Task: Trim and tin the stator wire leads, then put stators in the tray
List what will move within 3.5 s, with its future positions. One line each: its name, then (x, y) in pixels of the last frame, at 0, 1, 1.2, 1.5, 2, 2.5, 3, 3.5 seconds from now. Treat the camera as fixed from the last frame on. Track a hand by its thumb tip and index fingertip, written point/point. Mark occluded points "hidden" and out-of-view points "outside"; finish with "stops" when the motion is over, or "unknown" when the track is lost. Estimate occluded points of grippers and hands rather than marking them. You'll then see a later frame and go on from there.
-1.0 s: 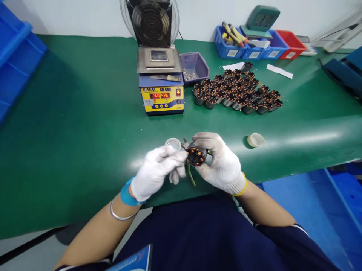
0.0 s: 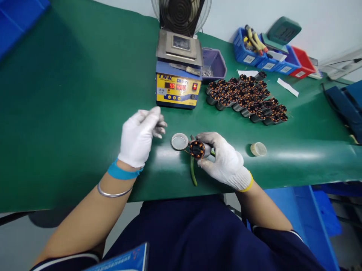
copper-wound motor stator: (199, 149) (192, 137) (200, 118) (209, 58) (192, 108) (193, 118) (206, 84) (219, 52)
left hand: (165, 108)/(161, 121) (166, 109)/(164, 117) (169, 111)/(169, 119) (169, 111)/(167, 117) (175, 125)/(170, 114) (176, 128)/(173, 130) (174, 127)/(172, 128) (168, 112)/(166, 116)
right hand: (202, 157)/(196, 139) (191, 139)/(184, 133) (200, 122)/(192, 107) (209, 76)/(206, 41) (194, 120)/(188, 94) (192, 130)/(186, 107) unknown

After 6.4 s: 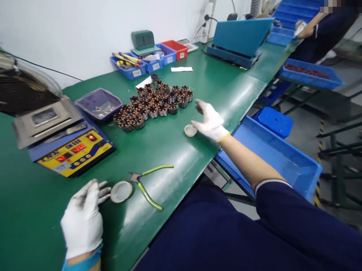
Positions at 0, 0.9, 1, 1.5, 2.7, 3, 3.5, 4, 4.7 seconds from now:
copper-wound motor stator: (173, 108) (126, 196) (120, 197) (116, 204) (139, 220) (135, 197) (147, 182) (158, 181) (163, 161)
left hand: (102, 183)/(98, 180) (58, 206)/(99, 198) (44, 214)/(89, 199) (50, 212)/(82, 209) (55, 208)/(69, 229) (42, 221)/(59, 238) (63, 222)/(109, 195) (82, 209)/(119, 208) (77, 224)/(84, 256)
right hand: (195, 122)/(198, 102) (93, 235)/(75, 204) (96, 240)/(87, 212) (94, 220)/(94, 198) (58, 248)/(68, 256) (70, 233)/(76, 240) (97, 189)/(106, 198) (126, 210)/(92, 205) (131, 190)/(108, 180)

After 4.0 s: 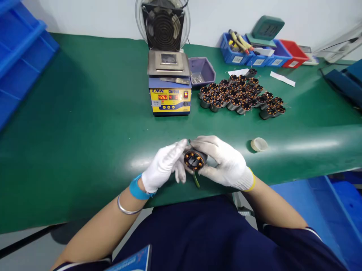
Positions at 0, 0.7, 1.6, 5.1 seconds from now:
copper-wound motor stator: (195, 160) (206, 147) (199, 145) (298, 190)
left hand: (188, 143)/(190, 159) (182, 150)/(170, 173) (140, 118)/(149, 130) (163, 123)/(166, 129)
right hand: (195, 166)/(187, 145) (205, 154)/(204, 134) (195, 154)/(185, 140) (312, 179)/(317, 177)

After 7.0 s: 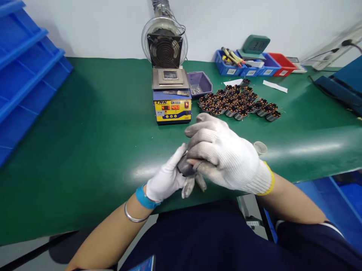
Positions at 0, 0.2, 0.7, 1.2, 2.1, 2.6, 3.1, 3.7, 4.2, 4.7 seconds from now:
copper-wound motor stator: (187, 165) (180, 161) (193, 160) (203, 163) (208, 163) (205, 164) (204, 157) (203, 151) (198, 59) (187, 57)
left hand: (185, 143)/(191, 157) (161, 138)/(160, 152) (191, 151)/(197, 154) (203, 165)/(186, 135) (195, 151)/(189, 161) (197, 151)/(189, 160) (170, 133)/(166, 142) (169, 133)/(169, 137) (176, 135)/(176, 139) (169, 133)/(172, 137)
right hand: (189, 162)/(191, 167) (191, 154)/(193, 161) (228, 145)/(231, 152) (199, 167)/(200, 149) (210, 168)/(207, 150) (202, 172)/(198, 152) (201, 162)/(191, 149) (196, 152)/(190, 153) (193, 81)/(187, 69) (174, 61)/(179, 53)

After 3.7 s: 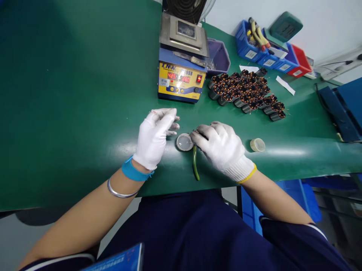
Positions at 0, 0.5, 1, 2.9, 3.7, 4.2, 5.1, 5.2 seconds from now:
copper-wound motor stator: (200, 139) (229, 11) (211, 3) hidden hidden hidden hidden hidden
copper-wound motor stator: hidden hidden hidden hidden (230, 127) (193, 131) (200, 152) (199, 140)
left hand: (178, 108)/(174, 113) (185, 113)/(180, 118) (178, 108)/(176, 115) (190, 113)/(191, 118) (202, 123)/(194, 123) (209, 136)/(191, 115) (196, 124)/(205, 143) (192, 122)/(195, 135)
right hand: (200, 138)/(192, 137) (219, 45)/(216, 23) (198, 6)/outside unknown

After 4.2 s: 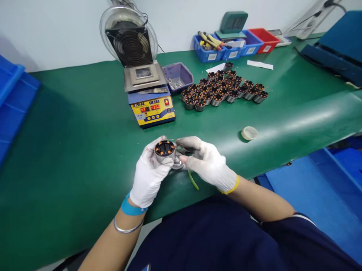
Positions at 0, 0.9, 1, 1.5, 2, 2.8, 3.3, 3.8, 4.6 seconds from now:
copper-wound motor stator: (165, 152) (166, 172) (160, 163) (157, 158) (177, 169) (191, 155) (192, 157) (191, 157) (185, 153)
left hand: (174, 154)/(163, 138) (160, 148)/(176, 160) (151, 151)/(159, 159) (167, 157)/(165, 146) (181, 168)/(178, 158) (173, 158)/(173, 161) (166, 148)/(170, 159) (153, 139)/(155, 146) (152, 137)/(156, 140)
right hand: (179, 159)/(175, 144) (167, 163)/(169, 166) (166, 159)/(168, 160) (179, 150)/(183, 155) (176, 174)/(166, 157) (192, 160)/(184, 141) (193, 163)/(186, 143) (195, 163)/(185, 150) (183, 154)/(178, 153)

